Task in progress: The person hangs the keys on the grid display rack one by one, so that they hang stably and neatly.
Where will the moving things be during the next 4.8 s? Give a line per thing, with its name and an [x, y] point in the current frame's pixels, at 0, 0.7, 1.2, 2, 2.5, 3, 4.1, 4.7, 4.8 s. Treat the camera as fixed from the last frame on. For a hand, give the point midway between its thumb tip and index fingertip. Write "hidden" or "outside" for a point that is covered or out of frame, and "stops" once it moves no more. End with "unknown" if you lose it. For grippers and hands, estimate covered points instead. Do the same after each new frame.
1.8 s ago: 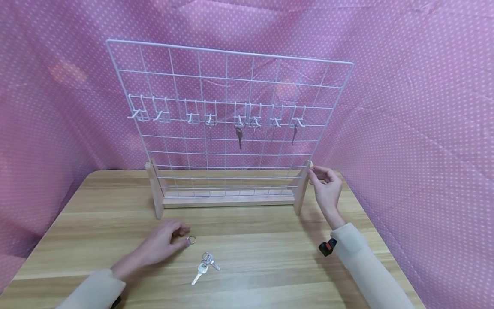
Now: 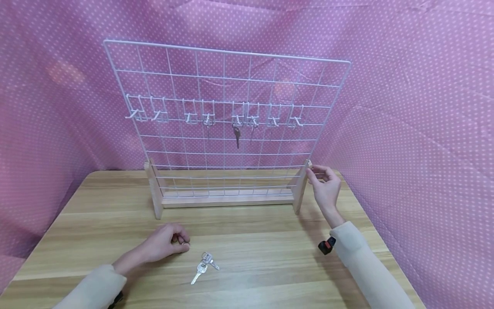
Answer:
large dull silver key on a ring: [180, 249] [177, 251] [186, 227] [190, 165] [190, 131] stops
left hand: [187, 246] [183, 243] [182, 219] [180, 156] [180, 122] [180, 123] [193, 214] [200, 263] [200, 265]

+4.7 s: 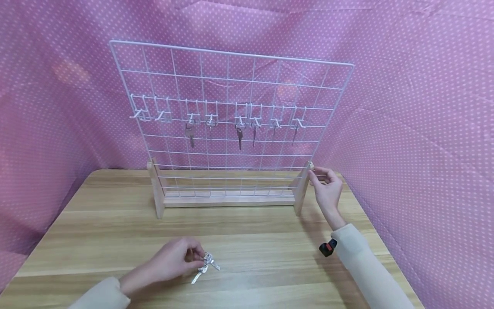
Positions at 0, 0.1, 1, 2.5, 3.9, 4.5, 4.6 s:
long shiny silver key on a ring: [201, 270] [201, 271] [201, 271] [200, 279] [182, 197] [158, 142] [157, 135]
left hand: [201, 262] [201, 264] [202, 264] [200, 269] [178, 189] [153, 130] [152, 124]

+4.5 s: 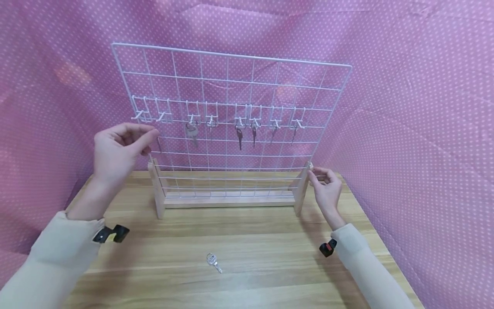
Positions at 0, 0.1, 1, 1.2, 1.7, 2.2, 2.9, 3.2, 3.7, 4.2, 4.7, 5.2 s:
long shiny silver key on a ring: [158, 142] [157, 136] [162, 130] stops
left hand: [154, 131] [153, 125] [153, 122] [154, 126] [181, 172] [196, 219] [206, 255] [208, 256] stops

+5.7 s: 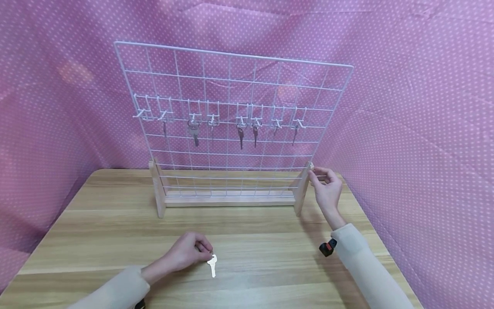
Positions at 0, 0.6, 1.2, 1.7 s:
small silver key on a ring: [212, 264] [202, 232] [166, 170] [131, 131]
left hand: [208, 256] [198, 223] [159, 160] [126, 119]

